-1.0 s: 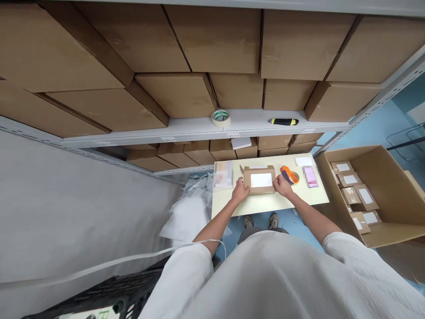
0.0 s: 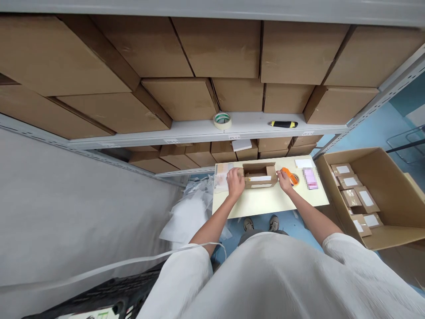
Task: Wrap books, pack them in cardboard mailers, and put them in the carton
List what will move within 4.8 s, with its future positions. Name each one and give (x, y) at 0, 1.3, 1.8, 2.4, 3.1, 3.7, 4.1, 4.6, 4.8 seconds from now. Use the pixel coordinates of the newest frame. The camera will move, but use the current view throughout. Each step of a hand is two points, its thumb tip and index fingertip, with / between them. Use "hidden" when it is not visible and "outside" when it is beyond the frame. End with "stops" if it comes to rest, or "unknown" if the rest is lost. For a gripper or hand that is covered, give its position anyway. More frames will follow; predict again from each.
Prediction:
book in translucent wrap: (222, 175) (222, 175) (222, 175) (222, 176) (224, 176) (223, 176) (222, 168) (260, 171) (260, 175)
left hand: (242, 174)/(241, 168) (249, 189)/(250, 180) (248, 189)/(248, 175) (226, 180)/(226, 175) (224, 182)/(216, 180) (223, 182)/(216, 178) (219, 177)/(212, 173) (250, 173)/(249, 168) (253, 177)/(252, 170)
right hand: (279, 170)/(275, 172) (273, 177)/(272, 173) (267, 185)/(266, 167) (268, 185)/(266, 165) (269, 185)/(267, 164) (269, 185)/(267, 165) (268, 186)/(266, 166) (270, 181)/(275, 162) (271, 179)/(275, 162)

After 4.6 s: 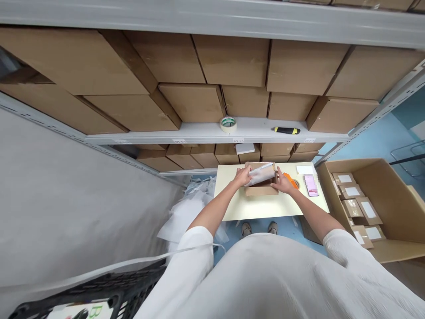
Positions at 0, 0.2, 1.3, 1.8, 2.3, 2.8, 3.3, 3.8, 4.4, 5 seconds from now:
orange and blue tape dispenser: (292, 181) (292, 181) (292, 181) (292, 181) (292, 181) (288, 180) (289, 182) (281, 171) (264, 174) (270, 175)
left hand: (252, 177)/(251, 171) (254, 181)/(253, 174) (239, 187)/(246, 176) (244, 185)/(243, 177) (247, 185)/(252, 176) (251, 189)/(256, 180) (252, 190)/(256, 181) (253, 189)/(257, 181) (251, 189)/(255, 183) (253, 171)/(253, 171)
right hand: (270, 186)/(277, 167) (271, 183)/(277, 167) (275, 177)/(273, 173) (274, 171)/(276, 164) (272, 176)/(270, 176) (284, 182)/(284, 180) (286, 186)/(286, 185) (287, 172)/(284, 174) (270, 175)/(273, 173) (276, 183)/(278, 176)

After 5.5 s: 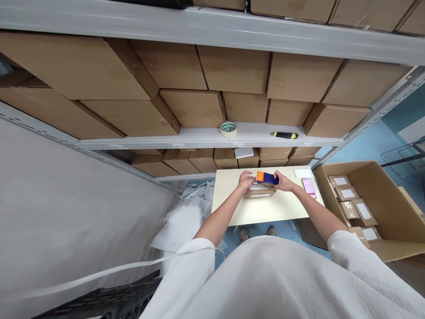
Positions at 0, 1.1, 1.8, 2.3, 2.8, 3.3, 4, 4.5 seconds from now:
orange and blue tape dispenser: (267, 179) (266, 177) (264, 178) (265, 178) (268, 179) (296, 178) (286, 182) (282, 181)
left hand: (257, 179)/(251, 173) (237, 184)/(230, 181) (243, 185)/(238, 184) (250, 190)/(249, 175) stops
right hand: (274, 187)/(276, 178) (276, 182)/(275, 176) (275, 182)/(274, 176) (272, 182)/(268, 174) (277, 183)/(271, 177) (301, 182)/(295, 175) (292, 185)/(286, 180) (287, 184)/(283, 180)

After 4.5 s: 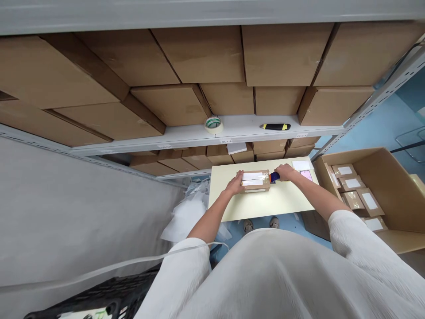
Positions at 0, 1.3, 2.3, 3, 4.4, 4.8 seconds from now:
orange and blue tape dispenser: (275, 177) (278, 181) (246, 130) (244, 126) (236, 125) (236, 125)
left hand: (245, 188)/(243, 171) (247, 189)/(242, 170) (245, 189)/(243, 171) (245, 190)/(246, 173) (291, 182)/(291, 175) (291, 182)/(290, 176)
right hand: (282, 180)/(278, 175) (283, 185)/(280, 180) (252, 137)/(247, 127) (257, 143)/(253, 130) (314, 169)/(309, 167) (303, 171)/(302, 167)

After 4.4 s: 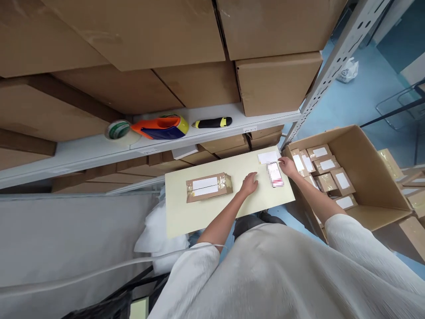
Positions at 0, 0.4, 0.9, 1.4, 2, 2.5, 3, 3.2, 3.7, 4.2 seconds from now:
white shipping label: (268, 157) (268, 157) (266, 157) (269, 153) (269, 153) (270, 153) (269, 155) (268, 156) (257, 154) (244, 157)
left hand: (256, 181)/(257, 173) (257, 181)/(257, 173) (259, 177)/(261, 170) (268, 159)/(270, 154) (267, 160)/(266, 155) (267, 160)/(268, 154) (263, 161)/(263, 156) (259, 160)/(259, 157) (246, 160)/(251, 157) (239, 161)/(241, 157)
right hand: (281, 163)/(277, 161) (272, 165)/(272, 160) (276, 159)/(274, 156) (272, 157)/(272, 153) (269, 158)/(270, 155) (271, 158)/(271, 154) (275, 156)/(272, 157) (278, 155)/(273, 156) (283, 156)/(277, 155) (283, 159)/(279, 157)

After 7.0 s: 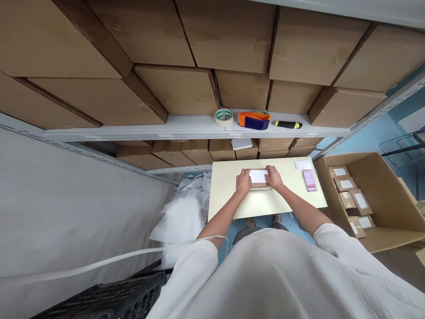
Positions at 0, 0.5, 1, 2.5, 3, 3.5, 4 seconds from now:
small cardboard mailer box: (259, 179) (258, 178) (259, 178) (333, 178) (376, 198) (363, 190) (337, 176)
white shipping label: (259, 176) (258, 176) (259, 177) (335, 176) (378, 196) (364, 189) (338, 175)
left hand: (248, 177)/(251, 172) (255, 185)/(256, 173) (257, 185)/(250, 171) (322, 183)/(322, 166) (364, 193)/(367, 182) (350, 182)/(358, 177) (331, 171)/(336, 166)
right hand: (267, 174)/(265, 168) (258, 187)/(260, 174) (264, 187)/(267, 173) (339, 192)/(348, 182) (377, 213)/(392, 207) unknown

